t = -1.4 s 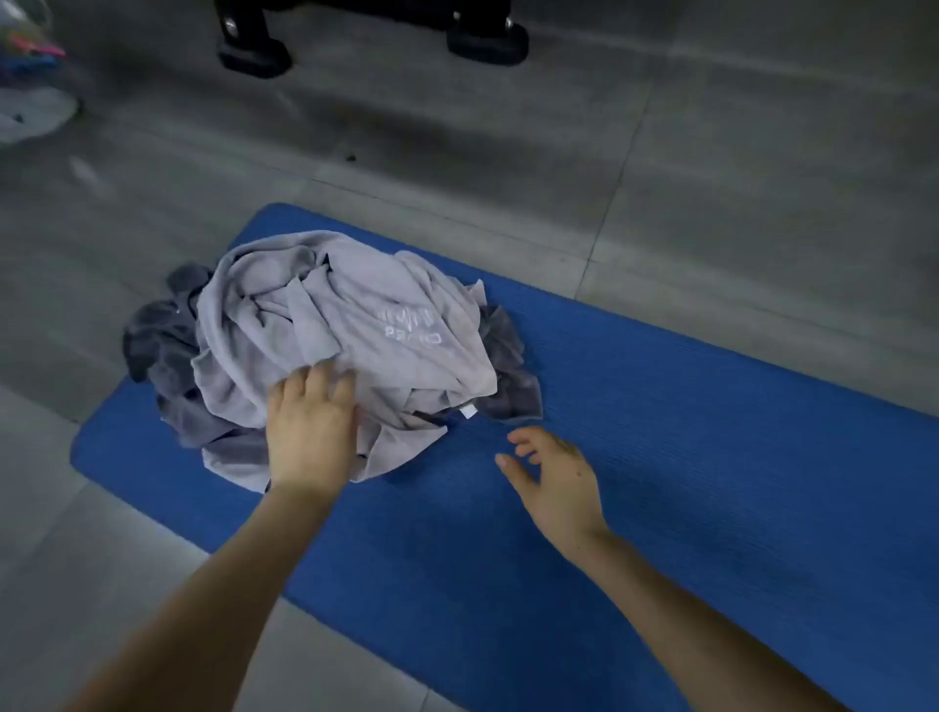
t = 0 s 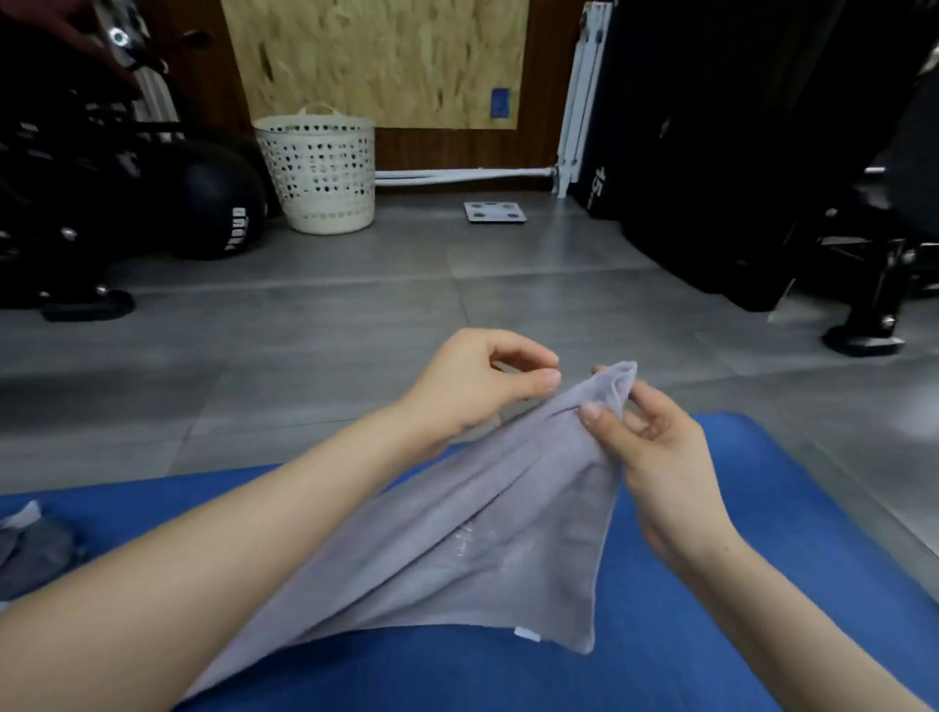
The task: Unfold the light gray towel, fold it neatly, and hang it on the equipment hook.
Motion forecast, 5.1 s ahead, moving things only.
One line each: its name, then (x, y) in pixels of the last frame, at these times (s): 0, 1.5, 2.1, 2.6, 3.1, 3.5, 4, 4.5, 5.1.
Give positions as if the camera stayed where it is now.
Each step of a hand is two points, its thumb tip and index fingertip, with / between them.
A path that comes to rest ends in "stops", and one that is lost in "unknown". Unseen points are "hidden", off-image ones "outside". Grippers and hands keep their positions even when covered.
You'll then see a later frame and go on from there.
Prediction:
light gray towel with white logo: (477, 529) (486, 560) (520, 474) (521, 636) (492, 598) (474, 586) (444, 612) (444, 612) (447, 604)
left hand: (559, 382)/(560, 369) (313, 534)/(308, 535) (349, 447)/(345, 445) (378, 602)/(388, 602) (350, 528)/(356, 504) (312, 511)/(297, 523) (202, 472)/(191, 468) outside (131, 649)/(106, 668)
right hand: (580, 409)/(571, 395) (560, 477)/(558, 478) (647, 477)/(654, 475) (580, 576)/(560, 575) (482, 475)/(483, 453) (497, 474)/(502, 479) (470, 444)/(468, 432) outside (400, 711)/(392, 697)

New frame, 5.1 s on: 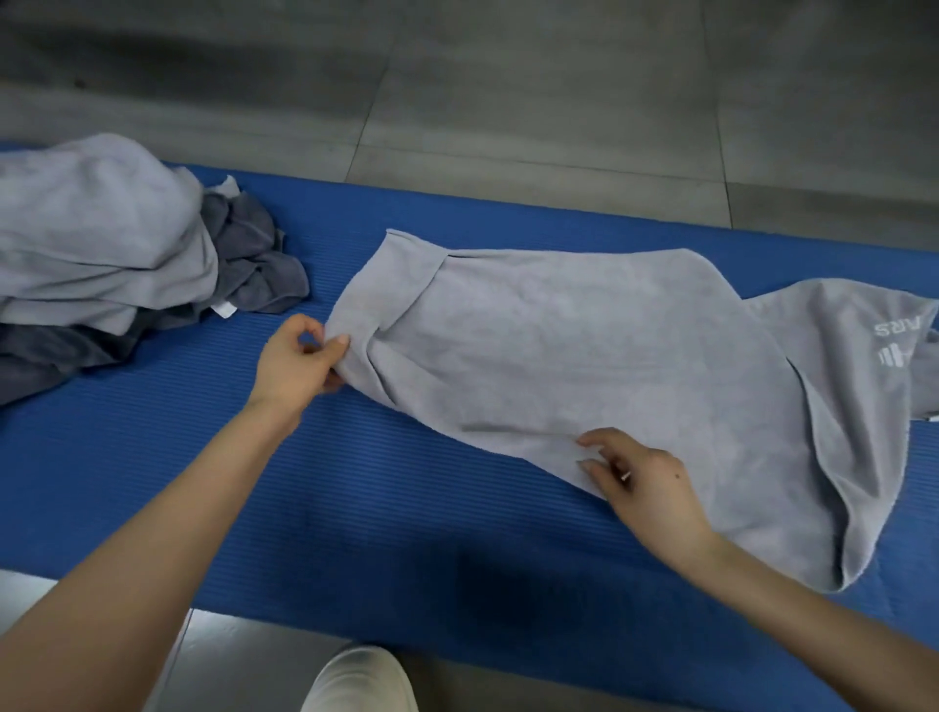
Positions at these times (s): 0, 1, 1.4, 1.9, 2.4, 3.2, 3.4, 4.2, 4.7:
light gray towel with white logo: (646, 389) (625, 409) (608, 425) (599, 427) (599, 427) (783, 430) (866, 447) outside (938, 488)
left hand: (345, 333)/(328, 342) (345, 483)/(327, 496) (222, 512)/(233, 477) (384, 437)/(411, 415) (669, 364)/(683, 355) (905, 298)/(918, 288) outside outside outside
right hand: (585, 463)/(579, 450) (558, 506)/(547, 501) (518, 568)/(508, 579) (566, 534)/(556, 533) (913, 433)/(926, 434) outside outside outside outside

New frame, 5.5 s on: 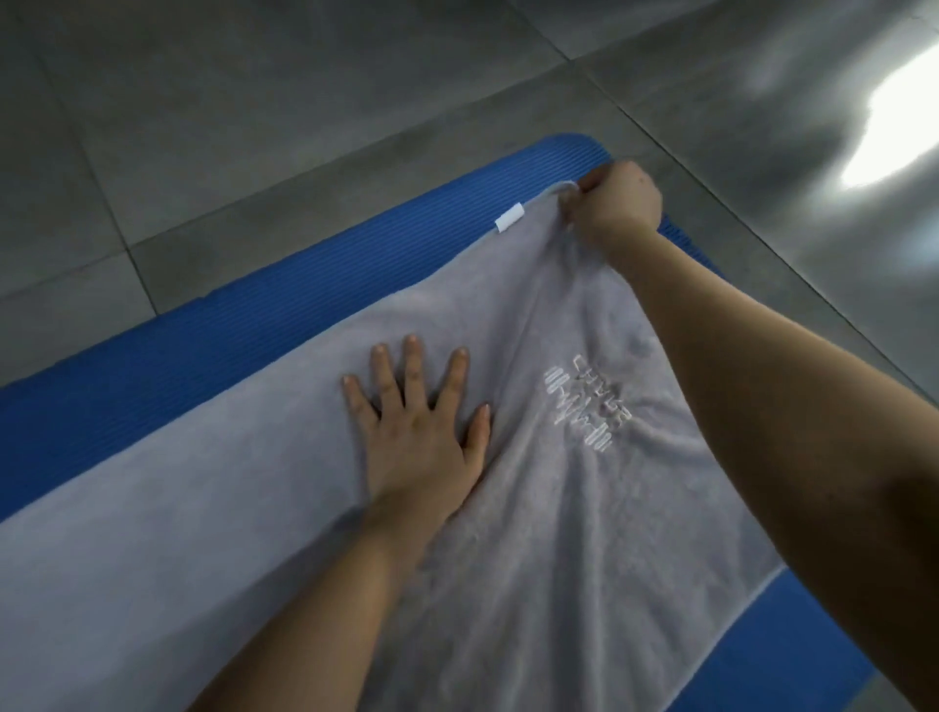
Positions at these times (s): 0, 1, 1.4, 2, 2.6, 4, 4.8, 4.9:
light gray towel with white logo: (381, 529) (352, 627) outside outside (274, 681) stops
left hand: (483, 403)/(453, 346) (554, 614)/(538, 499) outside outside outside outside outside outside
right hand: (575, 196)/(574, 202) (863, 550)/(836, 519) outside outside outside outside outside outside

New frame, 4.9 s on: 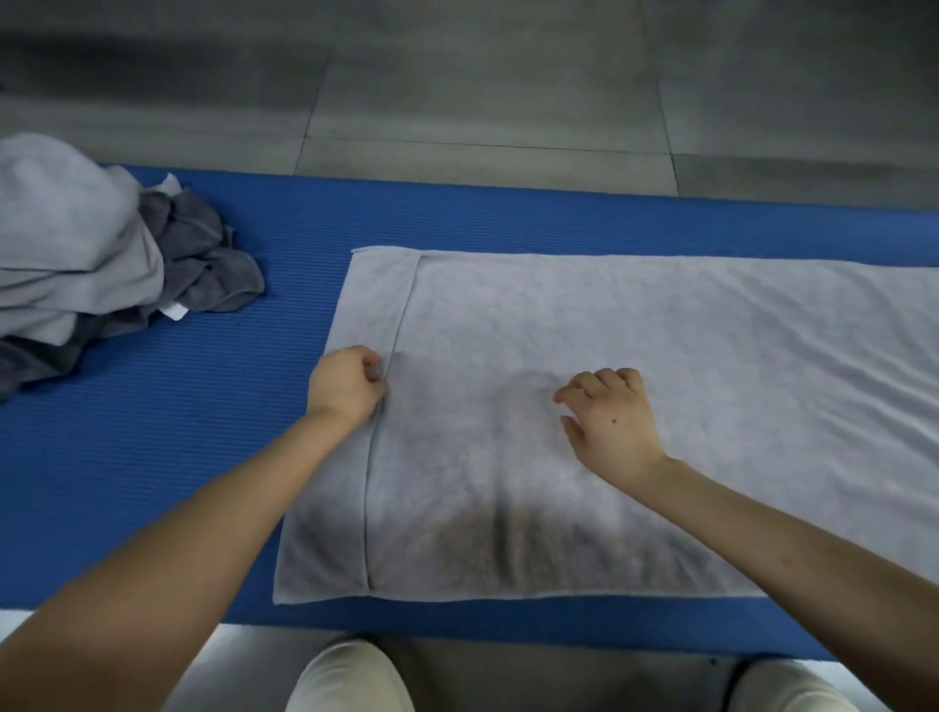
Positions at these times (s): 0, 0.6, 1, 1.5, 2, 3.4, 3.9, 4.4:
light gray towel with white logo: (660, 426) (660, 426) (660, 426) (673, 409) (590, 416) (597, 440) (526, 427) (522, 427)
left hand: (382, 379)/(378, 360) (445, 367)/(431, 344) (731, 366)/(727, 357) (883, 375)/(888, 378) (765, 423)/(781, 424) (709, 402)/(707, 372) (359, 440)/(354, 427) (281, 445)/(276, 434)
right hand: (577, 424)/(567, 404) (639, 457)/(631, 435) (938, 505)/(938, 489) outside (809, 494)/(800, 499) (809, 134)/(805, 166) (436, 168)/(434, 163) (387, 295)/(380, 285)

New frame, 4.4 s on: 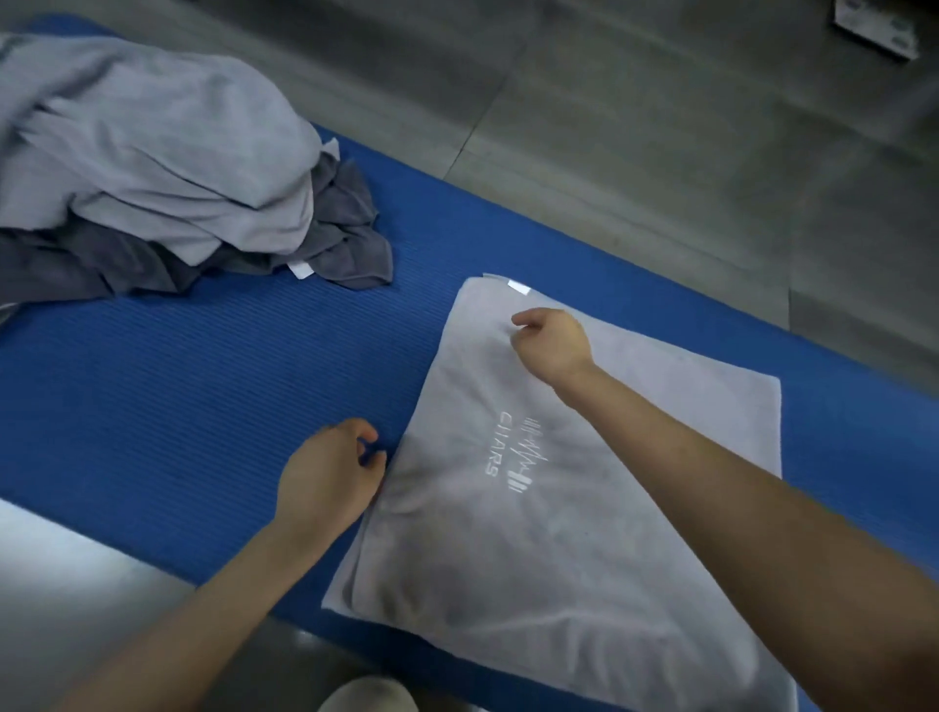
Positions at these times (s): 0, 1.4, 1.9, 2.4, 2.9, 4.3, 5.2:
light gray towel with white logo: (580, 499) (593, 484) (618, 504) (522, 474) (513, 469) (516, 448) (591, 441)
left hand: (379, 445)/(372, 430) (510, 633)/(534, 610) (549, 583)/(530, 553) (433, 463)/(436, 467) (466, 495)/(457, 489) (386, 433)/(385, 415) (449, 525)/(482, 508)
right hand: (525, 334)/(514, 320) (770, 687)/(785, 695) (778, 660)/(793, 669) (460, 547)/(460, 531) (531, 325)/(550, 321) (667, 402)/(692, 375) (766, 582)/(730, 536)

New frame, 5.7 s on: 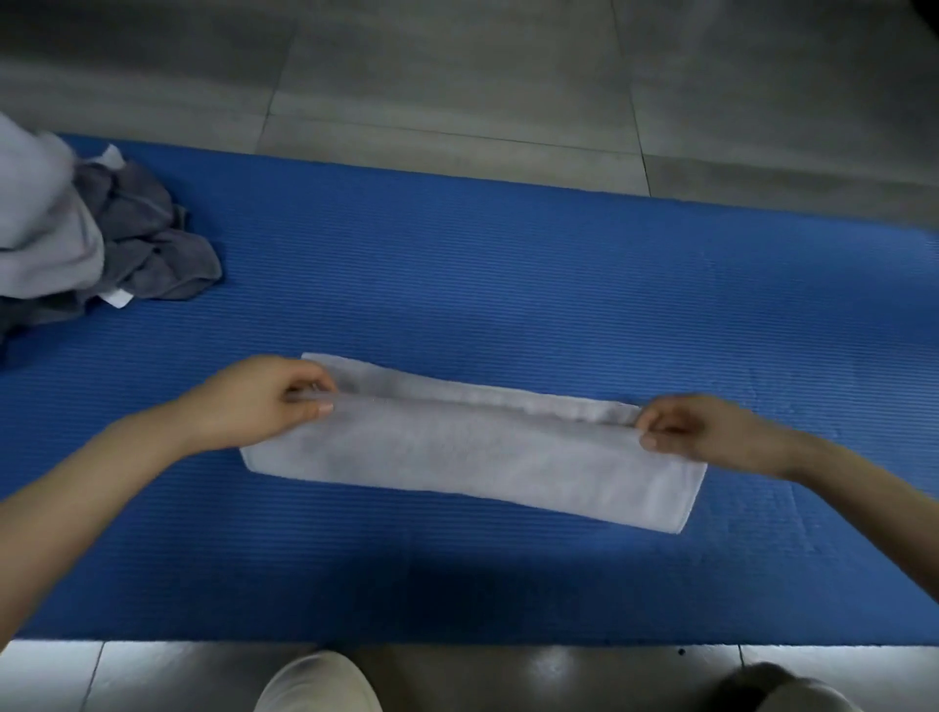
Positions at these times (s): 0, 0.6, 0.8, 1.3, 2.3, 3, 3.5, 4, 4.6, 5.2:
light gray towel with white logo: (477, 445) (476, 422) (475, 423) (474, 422) (341, 381) (328, 372) (384, 329) (409, 326) (546, 428) hidden
left hand: (335, 405)/(339, 407) (416, 411)/(429, 385) (457, 441)/(458, 402) (460, 437)/(456, 399) (332, 371)/(343, 411) (284, 330)/(250, 337) (356, 317)/(321, 253) (399, 311)/(378, 257) (559, 427)/(546, 379) unknown
right hand: (635, 440)/(635, 441) (540, 449)/(541, 414) (511, 488)/(501, 433) (647, 491)/(605, 444) (418, 305)/(441, 296) (372, 367)/(390, 294) (407, 318)/(403, 249) (425, 299)/(422, 259) (596, 436)/(591, 408) unknown

